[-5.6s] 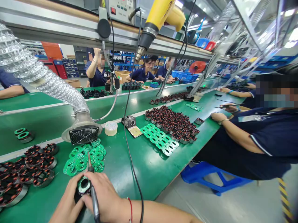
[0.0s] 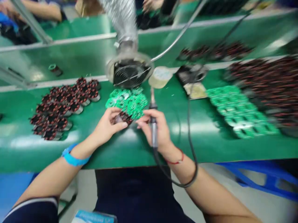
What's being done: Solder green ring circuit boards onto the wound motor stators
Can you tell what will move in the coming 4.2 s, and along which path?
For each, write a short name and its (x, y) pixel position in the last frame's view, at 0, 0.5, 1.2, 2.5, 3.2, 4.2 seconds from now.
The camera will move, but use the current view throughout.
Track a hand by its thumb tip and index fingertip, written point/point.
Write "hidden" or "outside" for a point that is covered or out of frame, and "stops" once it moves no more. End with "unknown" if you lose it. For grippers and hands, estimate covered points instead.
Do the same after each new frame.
soldering iron: (154, 126) (140, 117) (162, 137) (165, 137) (144, 137) (136, 140)
copper-wound motor stator: (123, 119) (115, 122) (119, 124) (121, 124) (117, 128) (127, 132)
left hand: (126, 126)/(119, 113) (115, 127)/(120, 116) (120, 131)/(122, 120) (122, 132)/(124, 121) (122, 131)/(120, 122) (124, 137)/(130, 126)
right hand: (137, 124)/(141, 115) (133, 120)/(134, 107) (149, 133)/(147, 125) (151, 132)/(148, 129) (140, 132)/(135, 124) (123, 141)/(128, 125)

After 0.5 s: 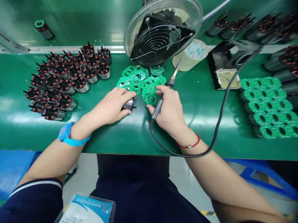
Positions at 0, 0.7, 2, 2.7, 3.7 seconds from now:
soldering iron: (161, 100) (195, 128) (196, 128) (164, 125) (152, 127)
copper-wound motor stator: (129, 104) (134, 106) (137, 107) (132, 111) (144, 117)
left hand: (129, 110)/(136, 97) (135, 115)/(139, 102) (136, 116)/(140, 104) (138, 115)/(135, 104) (141, 122)/(148, 111)
right hand: (151, 104)/(156, 88) (174, 121)/(173, 111) (176, 120)/(171, 116) (160, 118)/(155, 109) (138, 126)/(146, 109)

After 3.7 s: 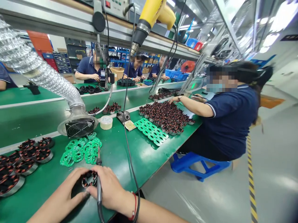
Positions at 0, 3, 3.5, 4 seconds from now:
soldering iron: (99, 185) hidden hidden (104, 165)
left hand: (86, 186)/(91, 171) (96, 172)/(99, 167) (98, 172)/(100, 167) (89, 180)/(93, 164)

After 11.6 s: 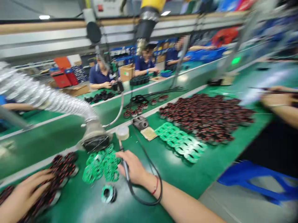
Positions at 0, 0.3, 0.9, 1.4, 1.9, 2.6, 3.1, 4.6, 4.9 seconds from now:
soldering iron: (126, 166) (123, 183) (115, 196) (112, 203) (117, 202) (129, 189) (120, 190) (128, 187) (129, 188)
copper-wound motor stator: (109, 195) (109, 195) (111, 196) (109, 197) (109, 196) (112, 194) (113, 193) (114, 190) (113, 190)
green ring circuit board: (107, 193) (107, 193) (107, 195) (105, 197) (106, 196) (109, 193) (109, 192) (110, 188) (110, 188)
left hand: (74, 162)/(74, 163) (99, 186)/(101, 178) (103, 192)/(103, 192) (107, 194)/(105, 196) (103, 189)/(102, 194) (104, 188)/(103, 193) (103, 188)/(101, 194) (104, 190)/(103, 191) (103, 189)/(103, 190)
right hand: (122, 163)/(118, 154) (115, 188)/(109, 171) (110, 203)/(101, 187) (109, 215)/(96, 199) (111, 200)/(102, 192) (121, 194)/(117, 190) (113, 193)/(107, 179) (120, 189)/(116, 183) (120, 189)/(116, 186)

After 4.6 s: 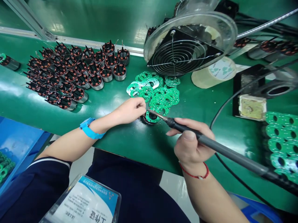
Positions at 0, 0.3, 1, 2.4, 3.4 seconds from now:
soldering iron: (205, 140) (203, 140) (161, 126) (170, 131) (210, 142)
right hand: (183, 131)/(176, 120) (184, 131)/(172, 122) (152, 124)/(150, 107) (157, 123)/(158, 110) (183, 131)/(180, 120)

